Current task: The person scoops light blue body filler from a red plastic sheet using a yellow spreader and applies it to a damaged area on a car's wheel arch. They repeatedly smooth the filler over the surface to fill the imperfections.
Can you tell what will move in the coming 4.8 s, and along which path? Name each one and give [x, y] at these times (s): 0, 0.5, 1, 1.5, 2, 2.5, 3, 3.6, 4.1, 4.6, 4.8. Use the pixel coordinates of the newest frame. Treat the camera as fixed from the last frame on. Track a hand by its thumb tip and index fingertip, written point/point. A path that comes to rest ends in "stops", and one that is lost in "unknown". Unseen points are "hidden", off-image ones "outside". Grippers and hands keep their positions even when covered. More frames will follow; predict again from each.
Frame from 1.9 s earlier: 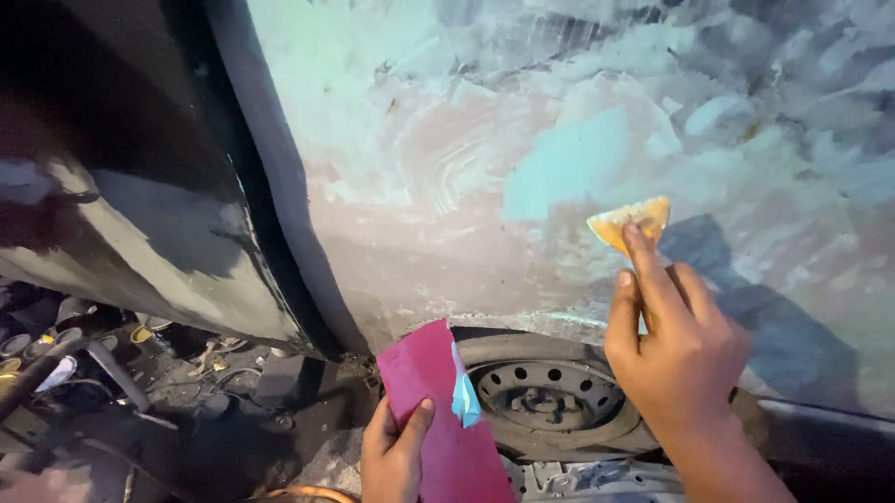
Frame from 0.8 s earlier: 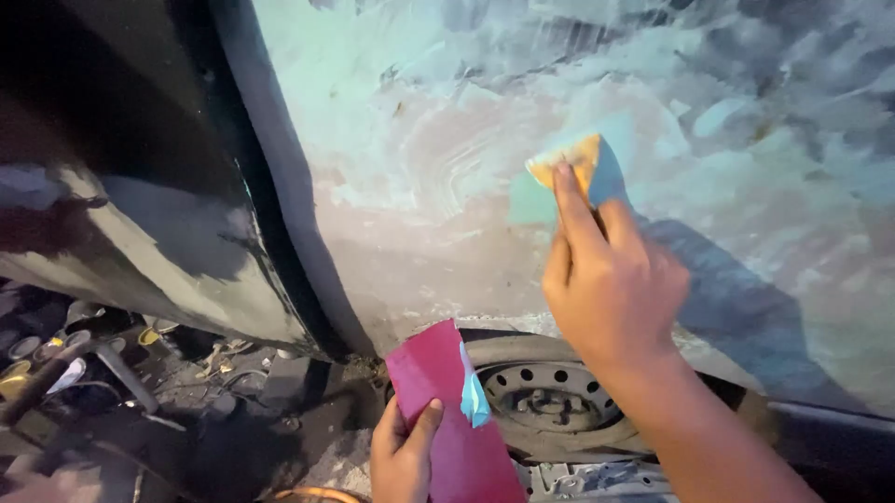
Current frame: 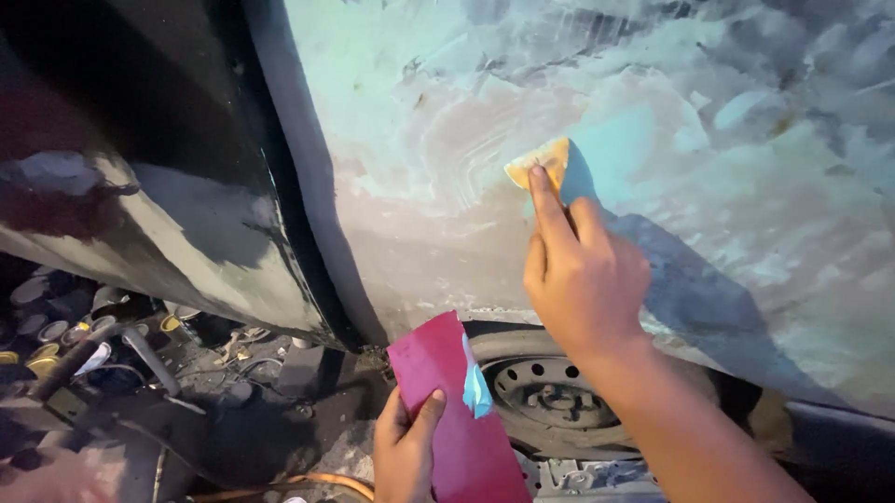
yellow filler spreader: [541, 169] [618, 178] [632, 270] [644, 153] [676, 221] [633, 218] [674, 130] [702, 181] [678, 234] [546, 375] [545, 374]
red plastic sheet: [456, 416] [457, 416] [457, 411] [460, 408] [458, 409] [465, 408] [461, 404] [450, 407] [459, 415] [450, 397] [459, 394]
left hand: [438, 393]/[437, 379] [441, 392]/[440, 376] [441, 393]/[437, 378] [446, 392]/[441, 374] [443, 392]/[437, 377] [448, 390]/[443, 378] [448, 390]/[440, 375] [437, 393]/[428, 375] [440, 394]/[434, 379] [430, 395]/[418, 369] [450, 398]/[443, 378]
right hand: [559, 234]/[537, 178] [623, 232]/[610, 186] [647, 313]/[633, 276] [661, 207]/[642, 158] [683, 264]/[671, 217] [647, 268]/[633, 220] [675, 189]/[680, 144] [701, 237]/[699, 183] [686, 283]/[674, 234] [586, 403]/[559, 374] [584, 411]/[555, 376]

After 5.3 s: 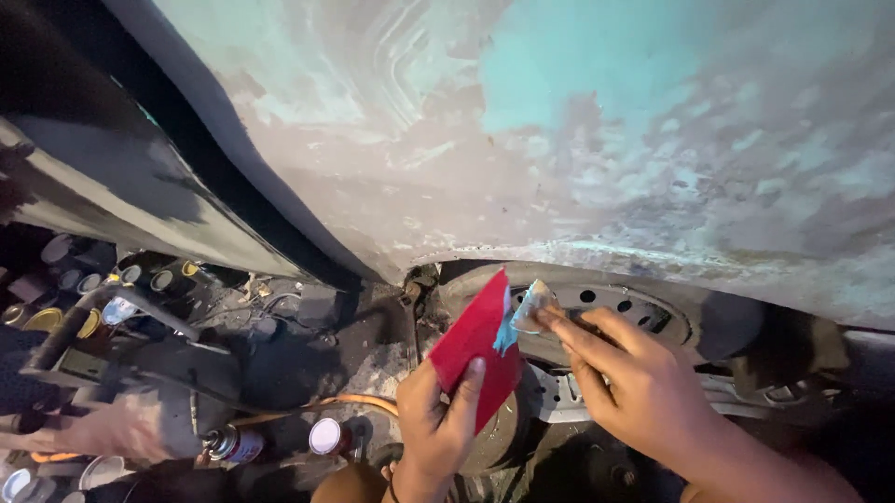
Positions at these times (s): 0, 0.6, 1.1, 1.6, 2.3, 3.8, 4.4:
yellow filler spreader: [536, 310] [531, 328] [546, 349] [626, 306] outside [698, 157] [686, 75]
red plastic sheet: [478, 351] [475, 350] [474, 361] [482, 360] [464, 341] [445, 355] [447, 351]
left hand: [478, 366]/[482, 360] [474, 370]/[475, 375] [466, 359]/[467, 368] [459, 346]/[459, 333] [447, 334]/[442, 316] [423, 344]/[418, 328] [426, 342]/[418, 323]
right hand: [578, 351]/[551, 323] [564, 361]/[550, 350] [580, 364]/[550, 336] [674, 343]/[633, 305] [778, 94]/outside [685, 229]/[698, 147] [690, 166]/[677, 77]

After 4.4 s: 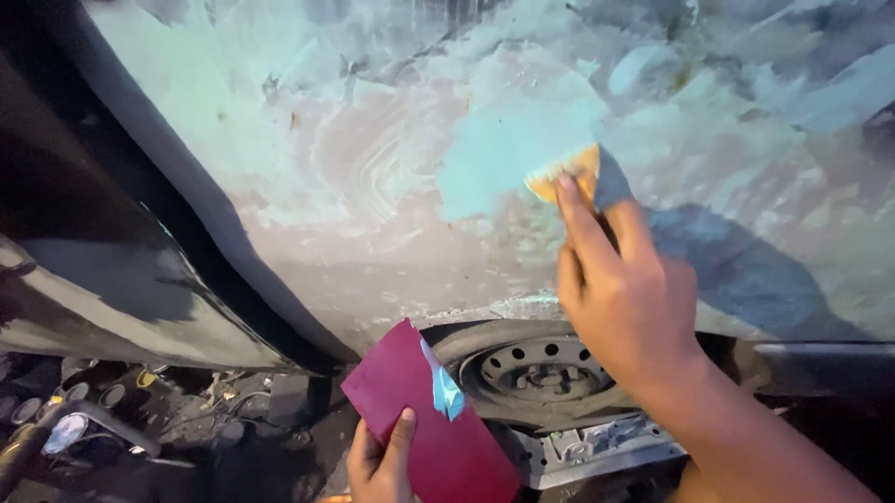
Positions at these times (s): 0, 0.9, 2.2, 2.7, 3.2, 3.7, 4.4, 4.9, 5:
yellow filler spreader: [566, 179] [559, 223] [594, 138] [615, 201] [531, 164] [560, 228] [446, 141] [557, 266] [587, 267]
left hand: [408, 411]/[398, 395] [400, 414]/[391, 400] [397, 406]/[388, 390] [420, 400]/[410, 388] [399, 406]/[387, 391] stops
right hand: [585, 236]/[560, 182] [571, 276]/[551, 222] [613, 202]/[594, 135] [624, 255]/[612, 201] [559, 231]/[531, 164] [572, 273]/[556, 222] [474, 211]/[442, 148] [572, 312]/[556, 267] [597, 309]/[589, 270]

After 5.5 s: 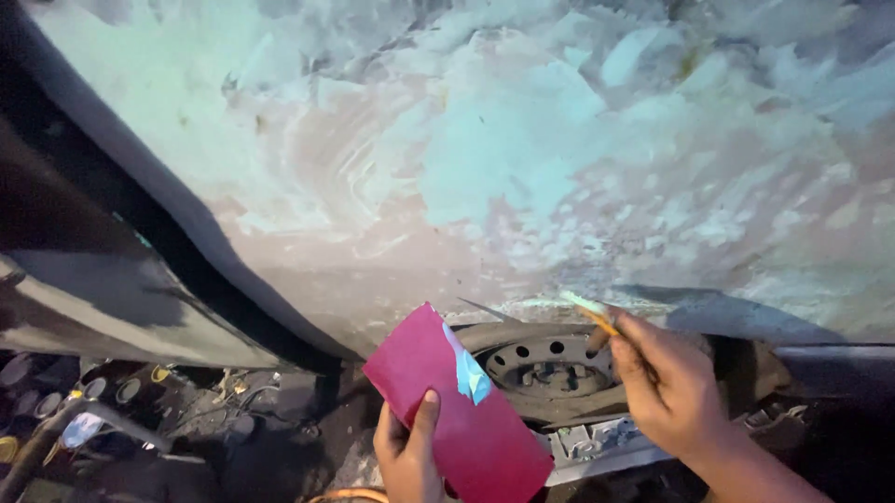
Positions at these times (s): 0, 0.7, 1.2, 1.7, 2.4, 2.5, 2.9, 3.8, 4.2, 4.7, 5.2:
yellow filler spreader: [593, 312] [569, 318] [645, 80] [609, 197] [607, 219] [618, 218] [598, 109] [615, 164] [594, 90] [635, 166] [630, 170]
red plastic sheet: [456, 407] [451, 415] [441, 405] [430, 411] [423, 415] [421, 418] [424, 415] [418, 419] stops
left hand: [430, 392]/[422, 377] [422, 404]/[412, 388] [412, 396]/[397, 377] [399, 403]/[385, 385] [391, 405]/[382, 392] [389, 408]/[377, 391] [393, 406]/[378, 385] [386, 413]/[377, 396] [382, 415]/[373, 395] stops
right hand: [617, 344]/[602, 303] [595, 354]/[578, 341] [626, 164]/[655, 102] [606, 264]/[622, 188] [607, 286]/[611, 214] [618, 279]/[623, 209] [592, 182]/[601, 119] [621, 240]/[621, 157] [612, 168]/[616, 96] [640, 230]/[632, 160] [640, 242]/[629, 164]

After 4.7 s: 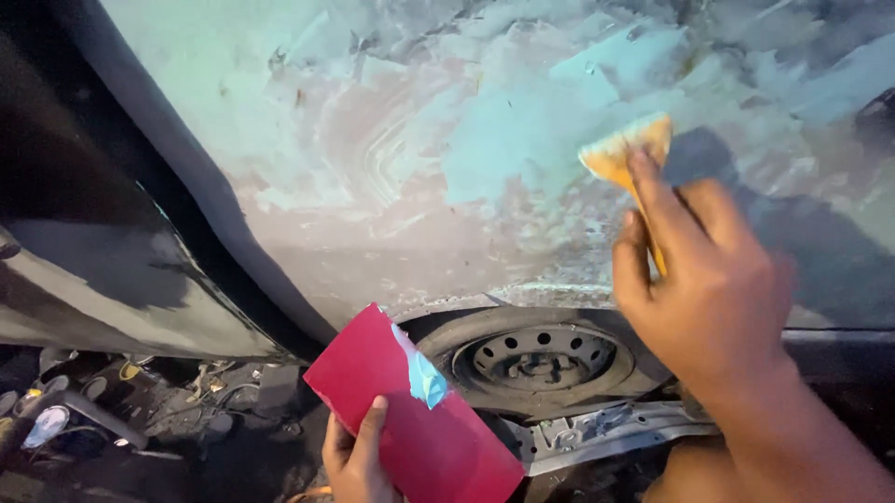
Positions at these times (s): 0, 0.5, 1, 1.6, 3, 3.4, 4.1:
yellow filler spreader: [631, 158] [623, 164] [598, 63] [584, 86] [648, 172] [607, 78] [624, 101]
right hand: [634, 215]/[629, 152] [632, 229]/[623, 158] [600, 156]/[601, 60] [602, 163]/[588, 88] [698, 230]/[675, 188] [626, 118]/[624, 82] [666, 147]/[644, 99]

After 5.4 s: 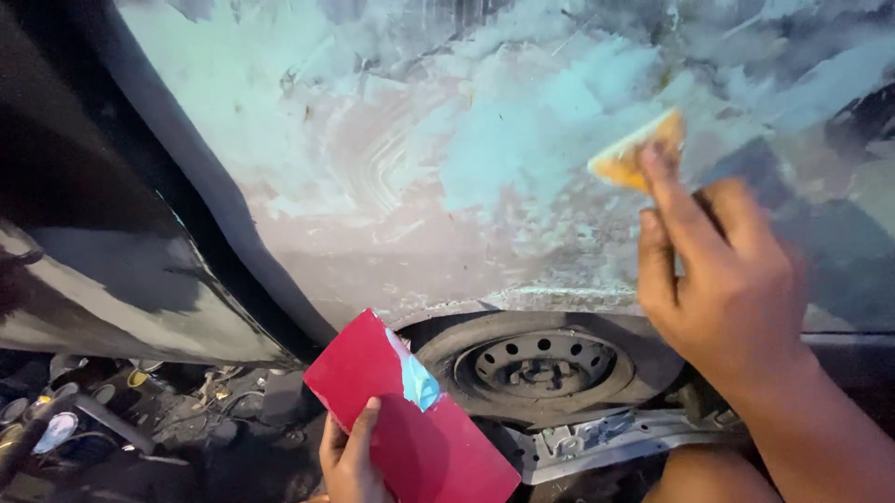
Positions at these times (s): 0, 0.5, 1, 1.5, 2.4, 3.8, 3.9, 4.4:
yellow filler spreader: [640, 155] [640, 132] [645, 41] [628, 194] [605, 202] [646, 139] [634, 133] [632, 178]
red plastic sheet: [410, 412] [412, 409] [414, 407] [410, 407] [414, 413] [432, 376] [430, 378] [420, 398]
left hand: [373, 403]/[362, 388] [379, 402]/[368, 387] [383, 400]/[371, 384] [377, 401]/[361, 382] [378, 401]/[367, 383] [407, 370]/[394, 346] [403, 371]/[391, 354] [388, 389]/[375, 373]
right hand: [652, 213]/[648, 155] [632, 190]/[639, 132] [666, 130]/[649, 35] [628, 254]/[626, 191] [622, 266]/[603, 200] [638, 194]/[658, 147] [625, 189]/[645, 141] [619, 242]/[644, 174]

